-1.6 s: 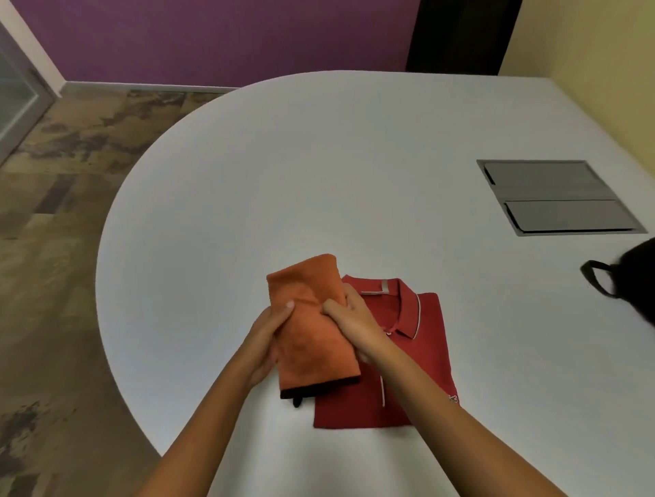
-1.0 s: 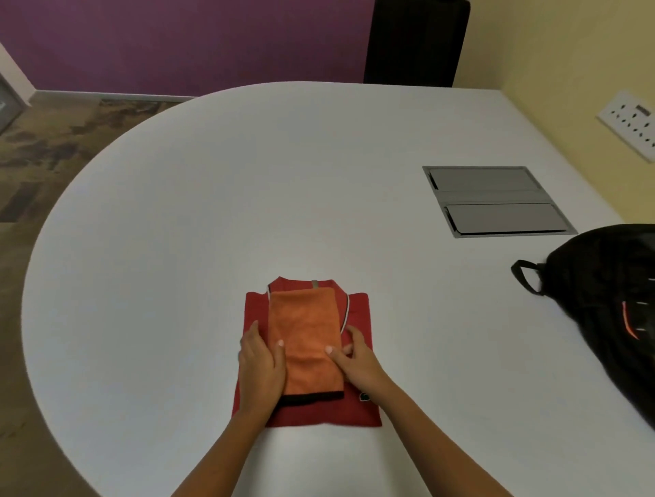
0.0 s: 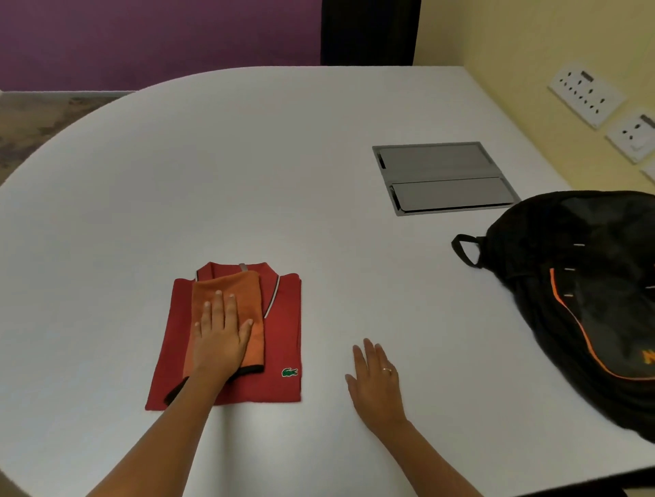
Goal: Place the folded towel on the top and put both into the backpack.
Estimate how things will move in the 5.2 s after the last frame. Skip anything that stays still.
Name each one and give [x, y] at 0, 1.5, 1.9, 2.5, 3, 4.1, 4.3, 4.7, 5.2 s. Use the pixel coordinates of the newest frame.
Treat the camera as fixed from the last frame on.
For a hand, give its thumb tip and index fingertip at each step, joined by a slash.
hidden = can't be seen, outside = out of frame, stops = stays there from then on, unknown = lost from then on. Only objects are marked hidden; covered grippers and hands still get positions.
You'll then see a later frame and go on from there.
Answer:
black and orange backpack: [588, 297] [588, 297] [557, 295] [544, 302] [495, 300] [378, 335] [379, 336] [383, 328] [384, 324]
left hand: [251, 322]/[230, 307] [443, 323]/[459, 285] [544, 348]/[576, 313] [537, 338]/[562, 333] [482, 339]/[481, 326] [326, 349]/[335, 349] [392, 335]/[391, 334] [482, 328]/[445, 305] [454, 325]/[447, 326]
right hand: [352, 375]/[360, 369] [566, 369]/[590, 346] outside [654, 328]/[654, 329] [577, 343]/[591, 332] [436, 415]/[460, 381] [458, 400]/[462, 383] [498, 332]/[494, 322] [486, 312]/[481, 304]

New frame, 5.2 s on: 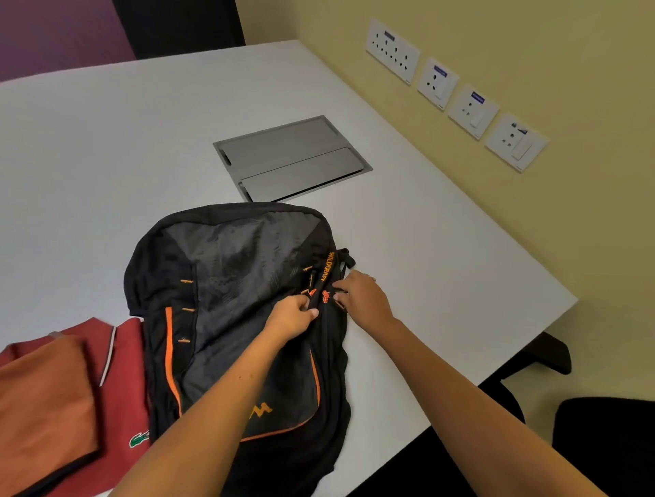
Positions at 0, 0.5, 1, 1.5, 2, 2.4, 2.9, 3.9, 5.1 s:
black and orange backpack: [241, 340] [240, 347] [252, 329] [235, 348] [235, 348] [237, 346] [231, 361] [241, 354] [238, 348]
left hand: [315, 311]/[307, 317] [318, 310]/[313, 315] [335, 356]/[321, 363] [331, 411]/[328, 430] [325, 427]/[315, 454] [266, 478]/[250, 491] [203, 495]/outside [130, 376]/[130, 377] outside/[208, 433]
right hand: [338, 289]/[335, 282] [340, 370]/[340, 370] [347, 408]/[345, 399] [337, 392]/[339, 399] [335, 377]/[338, 388] [343, 373]/[351, 384] [281, 411]/[284, 394] [250, 447]/[250, 441] [307, 491]/[269, 420]

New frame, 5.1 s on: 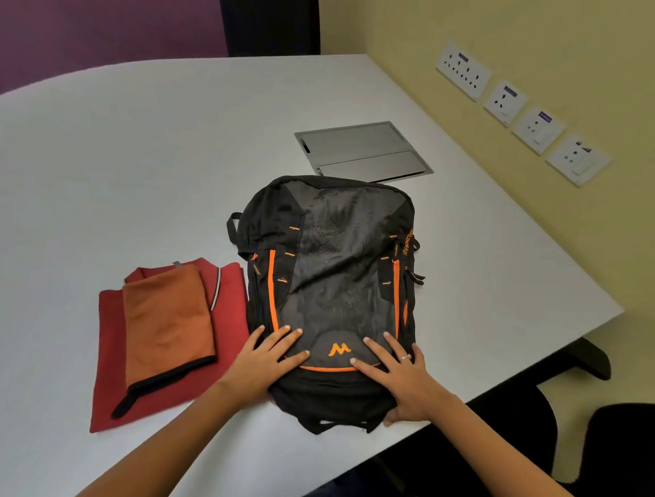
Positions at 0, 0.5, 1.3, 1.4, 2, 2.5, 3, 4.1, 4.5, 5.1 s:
black and orange backpack: [330, 295] [327, 290] [369, 219] [369, 223] [377, 269] [375, 266] [374, 265] [399, 257] [399, 255] [415, 246]
left hand: [261, 416]/[296, 363] [288, 373]/[308, 360] [379, 187]/[397, 174] [385, 159]/[401, 146] [393, 193]/[403, 187] [410, 196]/[407, 146] [444, 175]/[428, 171] [347, 74]/[341, 86] [350, 96]/[342, 92] [249, 173]/[244, 167]
right hand: [381, 422]/[354, 357] [394, 389]/[376, 357] [524, 175]/[486, 157] [535, 144]/[491, 128] [489, 175]/[457, 169] [476, 229]/[438, 153] [512, 193]/[482, 188] [595, 157]/[542, 167] [585, 179]/[533, 151] [292, 153]/[284, 149]

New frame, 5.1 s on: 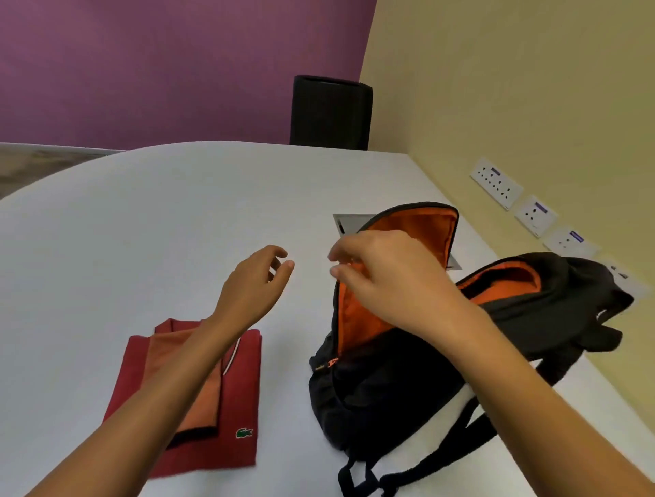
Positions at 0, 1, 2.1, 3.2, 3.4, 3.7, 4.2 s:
folded orange towel: [182, 381] [188, 383] [176, 380] [150, 402] [153, 391] [180, 294] [490, 142]
folded red polo shirt: [189, 398] [170, 399] [168, 391] [145, 404] [149, 399] [188, 330] [464, 240]
left hand: [283, 262]/[281, 255] [183, 411]/[195, 366] [192, 406]/[197, 371] [153, 426]/[173, 386] [141, 405]/[164, 366] [170, 331]/[179, 294] [350, 267]/[341, 223]
right hand: [322, 265]/[316, 257] [200, 443]/[221, 436] [209, 343]/[228, 358] [175, 386]/[184, 344] [178, 366]/[190, 322] [232, 271]/[243, 233] [569, 147]/[552, 134]

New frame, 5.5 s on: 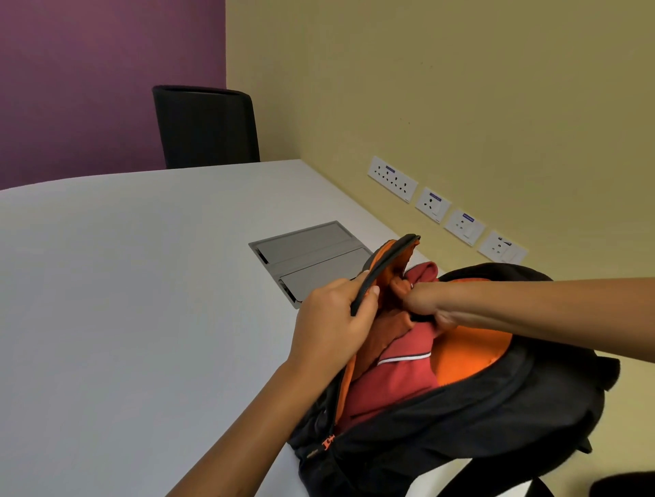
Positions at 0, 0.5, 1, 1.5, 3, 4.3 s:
folded orange towel: [383, 333] [374, 338] [379, 361] hidden hidden hidden
folded red polo shirt: [397, 367] [380, 374] [389, 397] [389, 397] hidden hidden
black and orange backpack: [445, 395] [429, 385] [424, 412] [422, 401] [444, 421] [446, 391]
left hand: [374, 285]/[374, 298] [368, 291]/[372, 276] [315, 390]/[322, 387] [322, 449]/[319, 454] [397, 335]/[395, 330] [346, 335]/[338, 336]
right hand: [399, 294]/[406, 294] [403, 298]/[412, 297] [470, 463]/[385, 324] [391, 399]/[342, 365] [402, 346]/[401, 344] [464, 285]/[461, 290]

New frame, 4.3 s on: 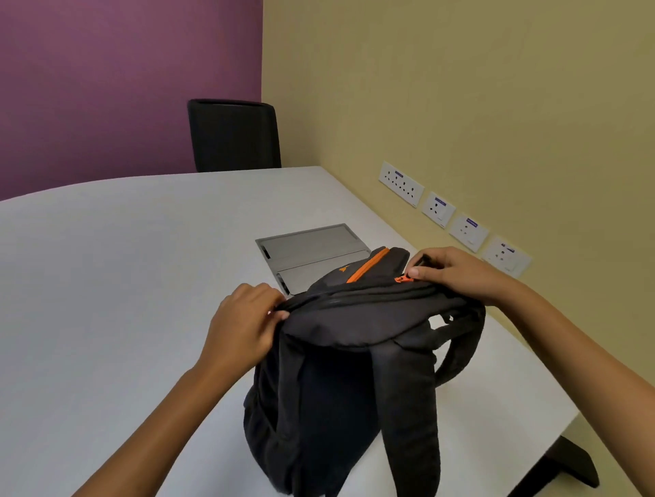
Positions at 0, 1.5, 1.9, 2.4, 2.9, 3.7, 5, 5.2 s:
black and orange backpack: [353, 359] [333, 379] [317, 383] [257, 402] [261, 409] [246, 393] [194, 419] [179, 398]
left hand: [281, 306]/[279, 309] [317, 336]/[315, 338] [251, 340]/[254, 340] [261, 362]/[268, 345] [258, 378]/[250, 383] [257, 382]/[249, 383] [134, 291]/[162, 323] [133, 263]/[161, 290]
right hand: [406, 271]/[404, 277] [414, 303]/[416, 311] [383, 334]/[389, 343] [309, 397]/[302, 403] [309, 405]/[305, 409] [339, 389]/[340, 401] [143, 492]/[233, 380] [133, 496]/[242, 376]

